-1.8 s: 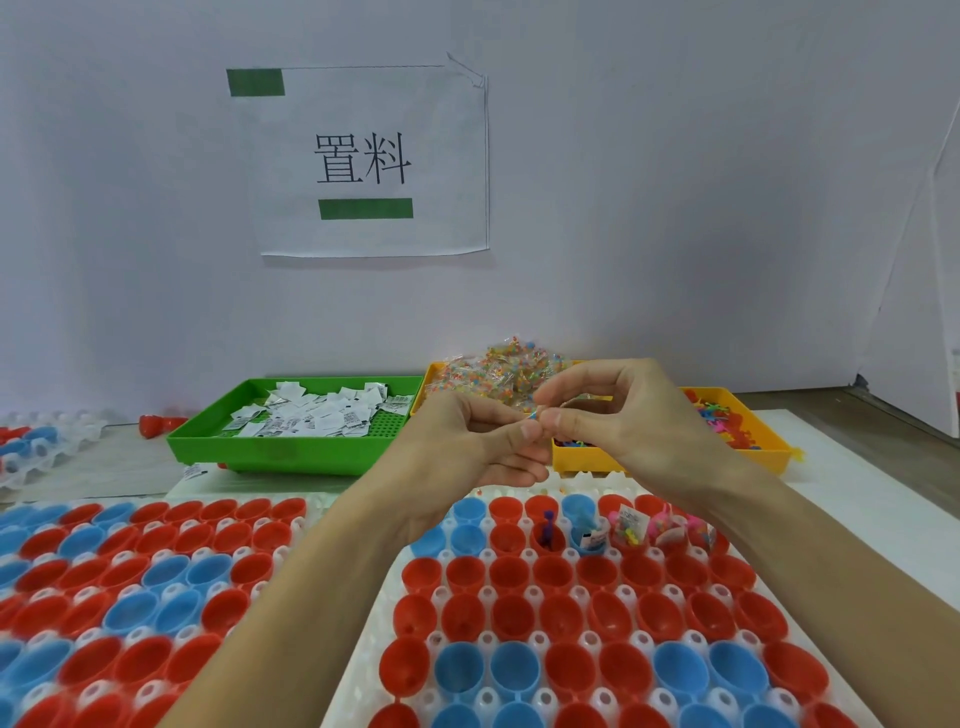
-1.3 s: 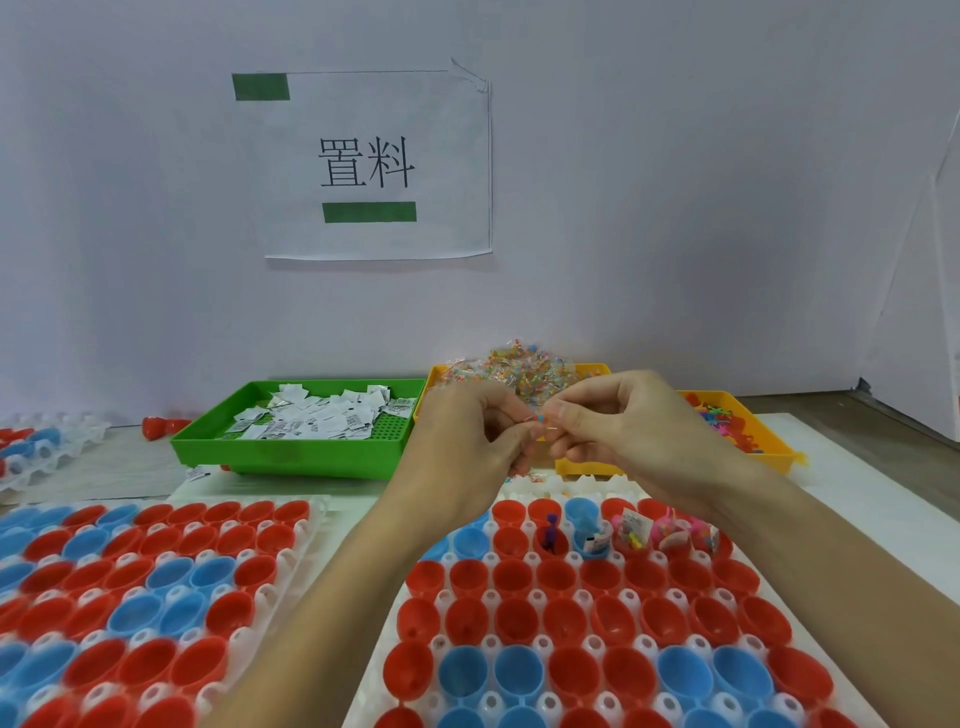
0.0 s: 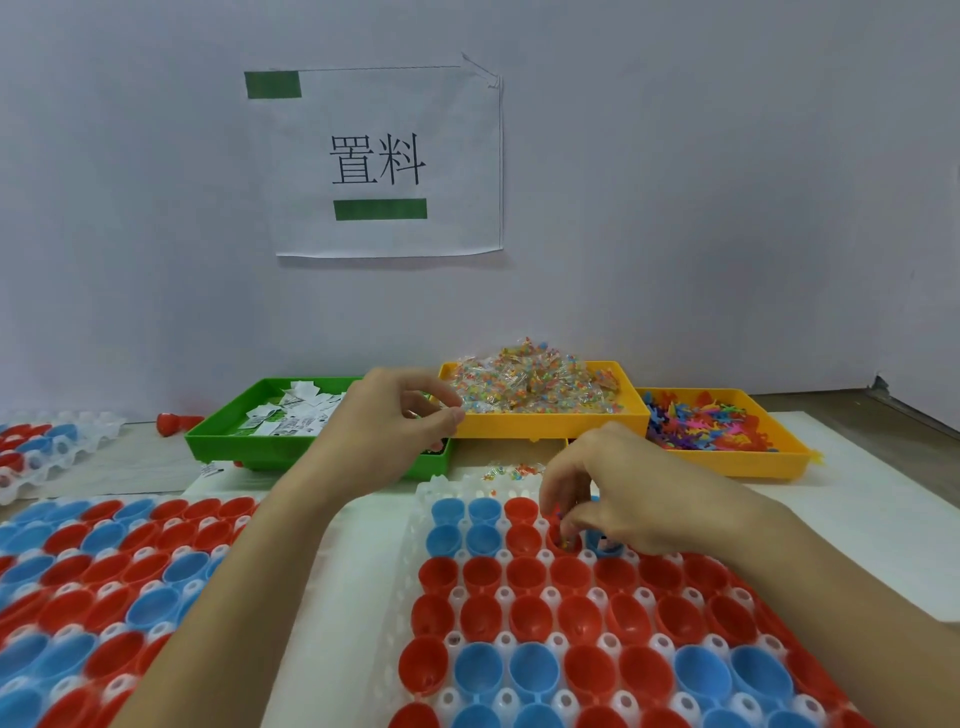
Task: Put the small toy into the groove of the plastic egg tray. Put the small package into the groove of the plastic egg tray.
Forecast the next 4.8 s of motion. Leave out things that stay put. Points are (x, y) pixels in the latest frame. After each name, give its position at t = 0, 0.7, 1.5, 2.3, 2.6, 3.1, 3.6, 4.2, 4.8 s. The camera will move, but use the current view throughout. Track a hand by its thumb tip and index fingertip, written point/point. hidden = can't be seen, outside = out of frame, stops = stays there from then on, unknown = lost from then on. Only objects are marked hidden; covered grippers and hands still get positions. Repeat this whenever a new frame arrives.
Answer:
small white folded paper slip: hidden hidden (383, 390) (577, 414) (579, 448) (567, 538) (561, 539) (559, 540) (567, 539)
left hand: (463, 406)/(465, 405) (343, 372)/(362, 371) (369, 371)/(373, 377) (576, 432)/(585, 419) (546, 464)/(552, 461) (555, 523)/(551, 518) (547, 518)/(545, 516) (547, 519)/(543, 516) (546, 531)/(544, 512)
right hand: (558, 519)/(542, 521) (567, 473)/(565, 479) (583, 430)/(579, 447) (570, 407)/(561, 426) (574, 434)/(573, 446) (547, 513)/(554, 517) (545, 523)/(543, 527) (553, 534)/(547, 535) (556, 538)/(550, 517)

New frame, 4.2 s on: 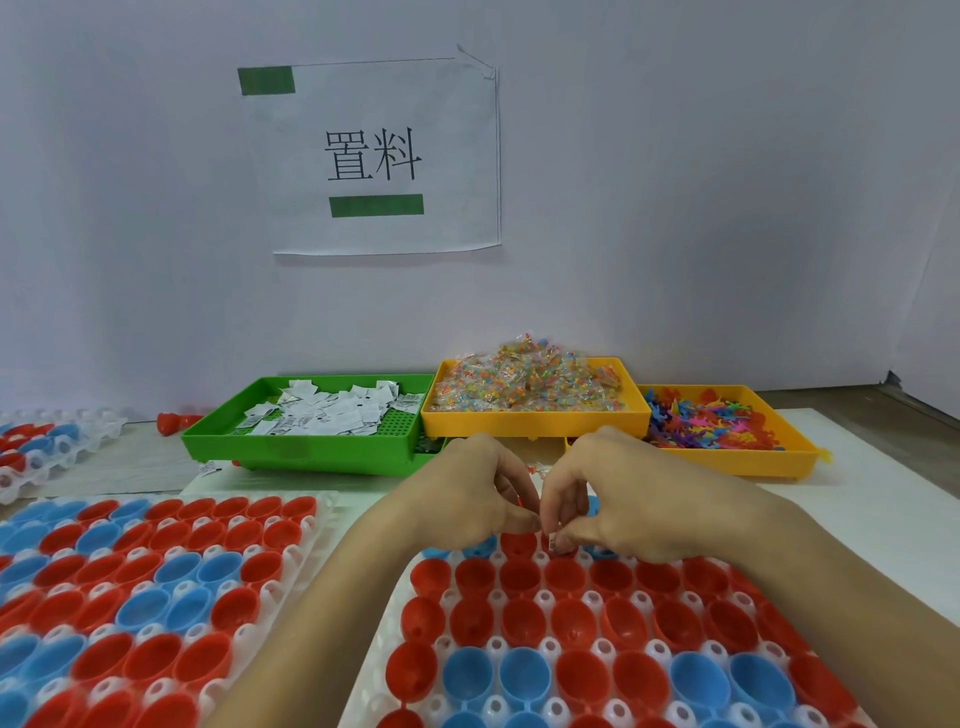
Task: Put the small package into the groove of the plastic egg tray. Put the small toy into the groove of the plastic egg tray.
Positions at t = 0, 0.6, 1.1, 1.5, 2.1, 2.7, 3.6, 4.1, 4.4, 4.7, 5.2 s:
small light blue toy figure: hidden hidden hidden hidden hidden hidden hidden (713, 436) (715, 434) (656, 398) (559, 398)
left hand: (542, 520)/(539, 517) (541, 532)/(539, 513) (573, 522)/(571, 525) (575, 512)/(561, 480) (532, 431)/(525, 438) (525, 430)/(520, 438) (525, 424)/(523, 431) (530, 429)/(527, 437) (532, 428)/(530, 435) (573, 442)/(571, 441) (549, 397)/(547, 396)
right hand: (549, 536)/(542, 537) (551, 539)/(545, 519) (741, 389)/(737, 393) (719, 424)/(698, 419) (707, 432)/(697, 435) (699, 428)/(685, 423) (731, 432)/(734, 455) (717, 434)/(710, 436) (721, 433)/(709, 426) (658, 390)/(650, 381) (557, 412)/(553, 402)

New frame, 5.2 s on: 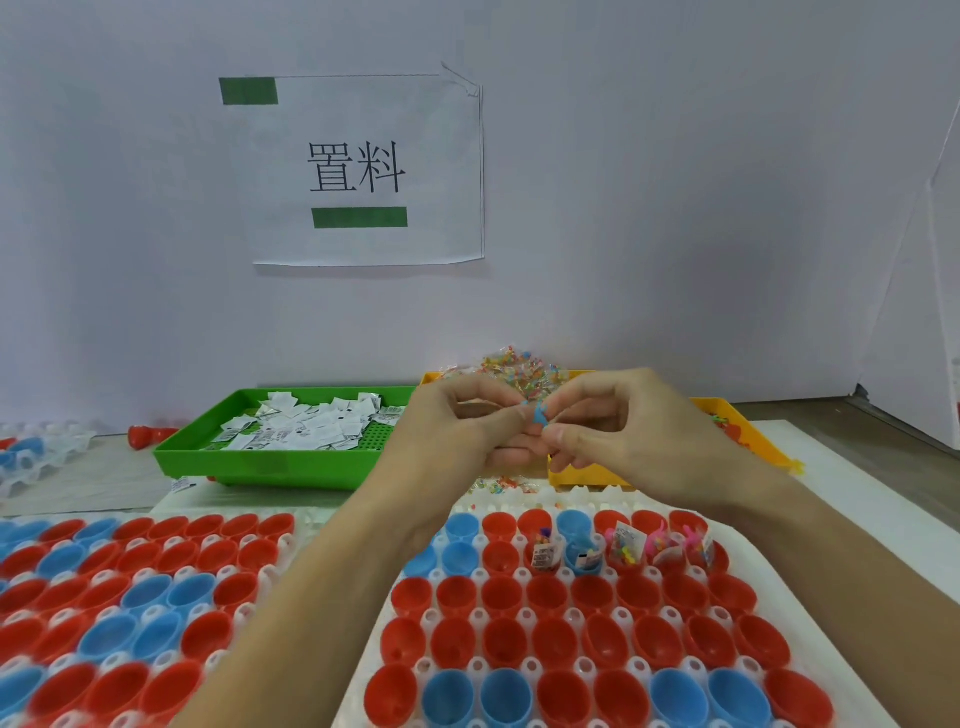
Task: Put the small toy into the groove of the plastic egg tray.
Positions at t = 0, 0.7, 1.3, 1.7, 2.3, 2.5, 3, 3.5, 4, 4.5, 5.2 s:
small light blue toy figure: (540, 416) (496, 474) (507, 540) (497, 547) stops
small clear packet of colorful bits: hidden hidden hidden hidden hidden hidden (560, 413) (569, 382) (541, 411) (519, 418) (513, 426)
left hand: (531, 413)/(529, 412) (499, 471)/(492, 480) (514, 534)/(505, 534) (516, 531)/(505, 521) (451, 381)/(467, 395) (452, 373)/(472, 386) (462, 376)/(480, 389) (483, 390)/(499, 403) (532, 423)/(543, 417) (515, 419)/(514, 411) (504, 433)/(509, 427)
right hand: (539, 429)/(534, 418) (543, 442)/(524, 436) (548, 428)/(532, 427) (557, 424)/(543, 420) (568, 406)/(567, 409) (561, 414)/(574, 414) (561, 415)/(566, 412) (576, 375)/(569, 374) (551, 404)/(548, 401) (527, 421)/(519, 418) (518, 412)/(509, 416)

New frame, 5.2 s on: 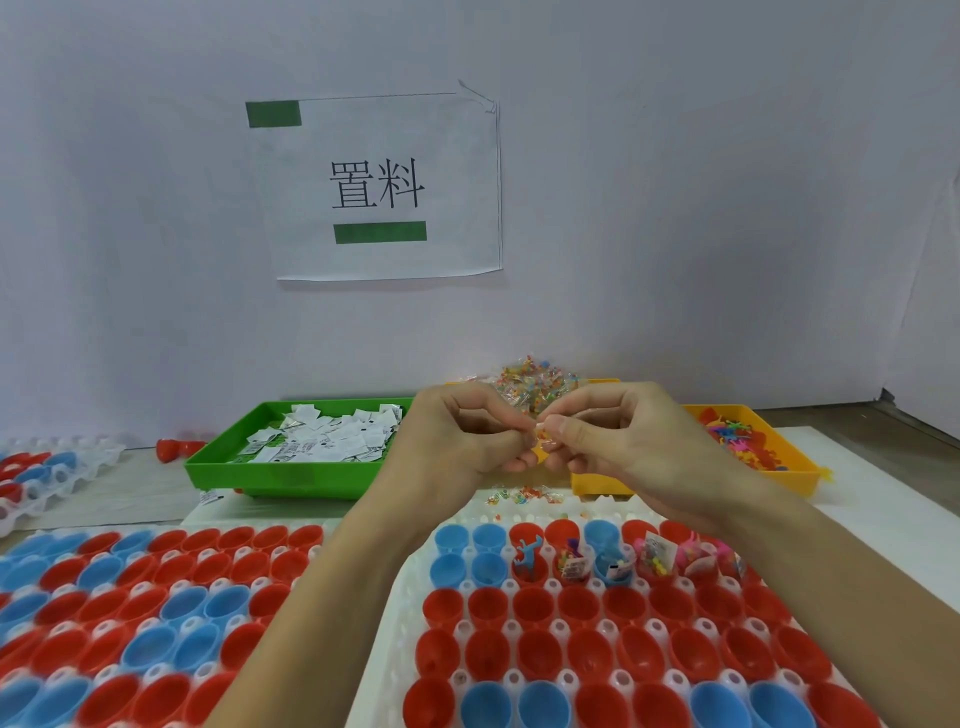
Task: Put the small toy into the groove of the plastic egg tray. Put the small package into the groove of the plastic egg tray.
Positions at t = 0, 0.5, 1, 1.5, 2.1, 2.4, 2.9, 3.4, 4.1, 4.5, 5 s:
small clear packet of colorful bits: (542, 437) (530, 454) (529, 460) (530, 547) (529, 562) stops
small white folded paper slip: hidden hidden hidden hidden hidden hidden hidden hidden (390, 424) (394, 404) (405, 389)
left hand: (532, 443)/(538, 437) (535, 466)/(535, 454) (529, 473)/(523, 462) (493, 464)/(485, 447) (491, 449)/(484, 442) (493, 452)/(487, 444) (470, 438)/(466, 439) (395, 476)/(419, 484) (380, 479)/(390, 499) (384, 468)/(407, 463) (398, 392)/(383, 381)
right hand: (546, 423)/(536, 426) (537, 453)/(528, 441) (536, 450)/(526, 456) (529, 529)/(522, 538) (514, 540)/(500, 549) (518, 554)/(506, 560) (525, 540)/(507, 555) (412, 407)/(408, 410) (409, 423)/(403, 427) (392, 402)/(400, 408) (398, 393)/(407, 387)

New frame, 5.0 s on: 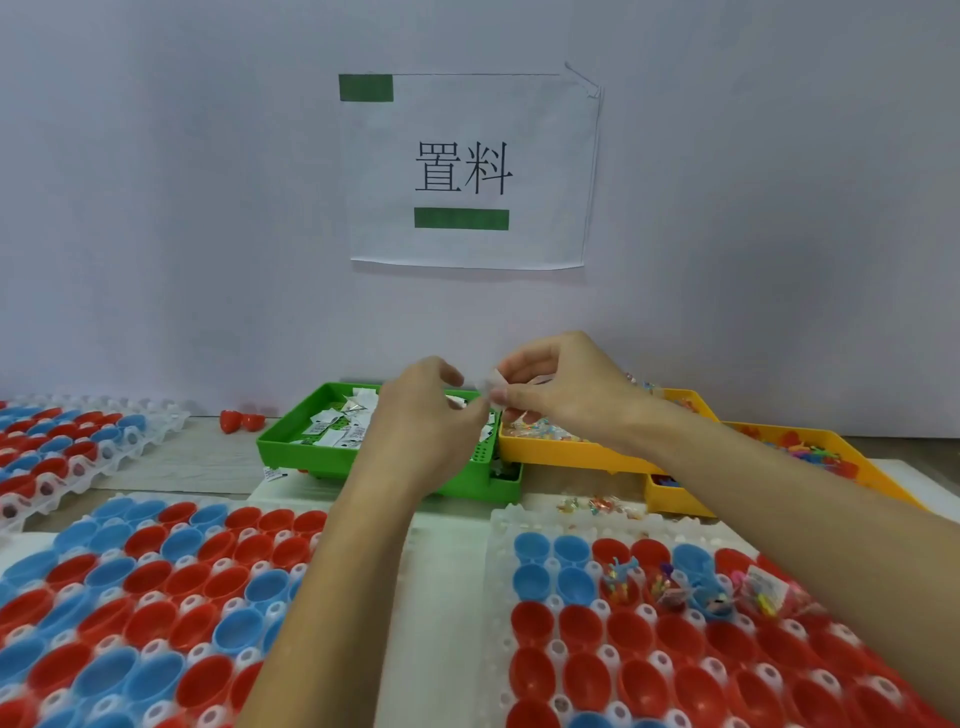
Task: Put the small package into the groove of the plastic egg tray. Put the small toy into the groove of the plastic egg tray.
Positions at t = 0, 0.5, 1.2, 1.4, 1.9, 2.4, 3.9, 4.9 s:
small white folded paper slip: (494, 387) (669, 443) (663, 483) (646, 485) (636, 581) (632, 594) stops
left hand: (490, 391)/(471, 377) (654, 438)/(647, 447) (662, 484)/(640, 459) (635, 494)/(621, 483) (593, 503)/(579, 488) (611, 554)/(604, 537) (639, 579)/(628, 574) (672, 513)/(634, 504)
right hand: (487, 392)/(493, 385) (681, 435)/(668, 430) (651, 462)/(647, 447) (638, 468)/(633, 457) (614, 562)/(617, 563) (616, 577)/(616, 580) (837, 447)/(820, 449) (794, 471)/(774, 463)

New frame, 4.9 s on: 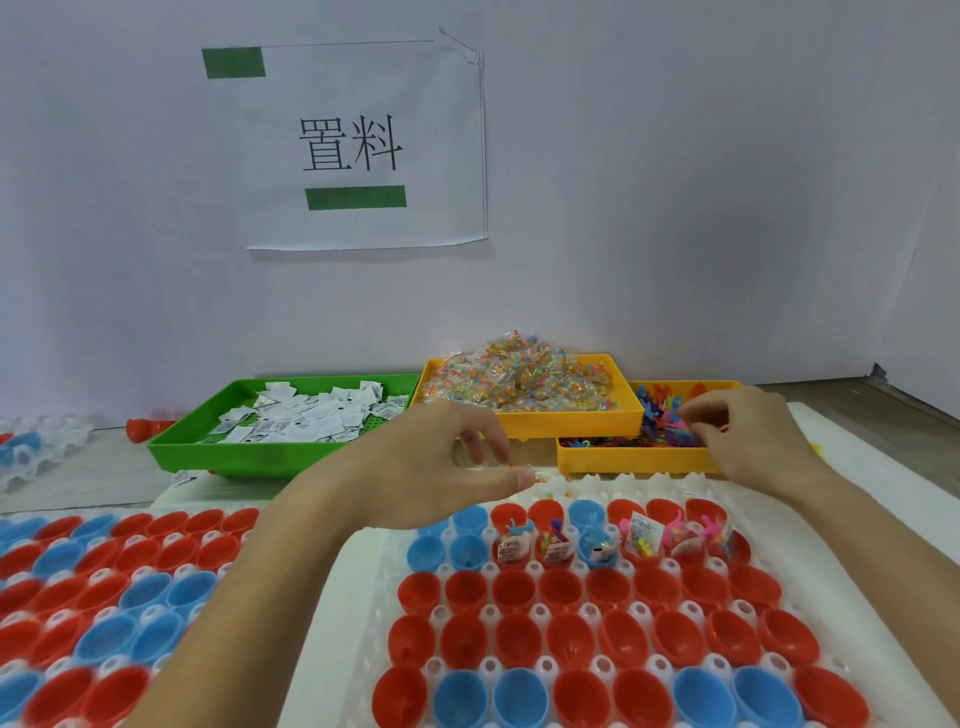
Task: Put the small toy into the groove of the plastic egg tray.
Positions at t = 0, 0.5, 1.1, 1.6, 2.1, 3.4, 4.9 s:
small purple toy figure: hidden (682, 428) (700, 393) (590, 377) (528, 391) (470, 550) (463, 544)
left hand: (541, 468)/(514, 465) (542, 469)/(522, 469) (563, 467)/(549, 469) (568, 409)/(559, 395) (514, 369)/(519, 375) (473, 529)/(481, 522) (497, 412)/(501, 426)
right hand: (692, 421)/(676, 415) (691, 426)/(684, 423) (696, 383)/(699, 371) (604, 375)/(597, 356) (540, 397)/(540, 387) (546, 409)/(538, 410) (550, 353)/(548, 350)

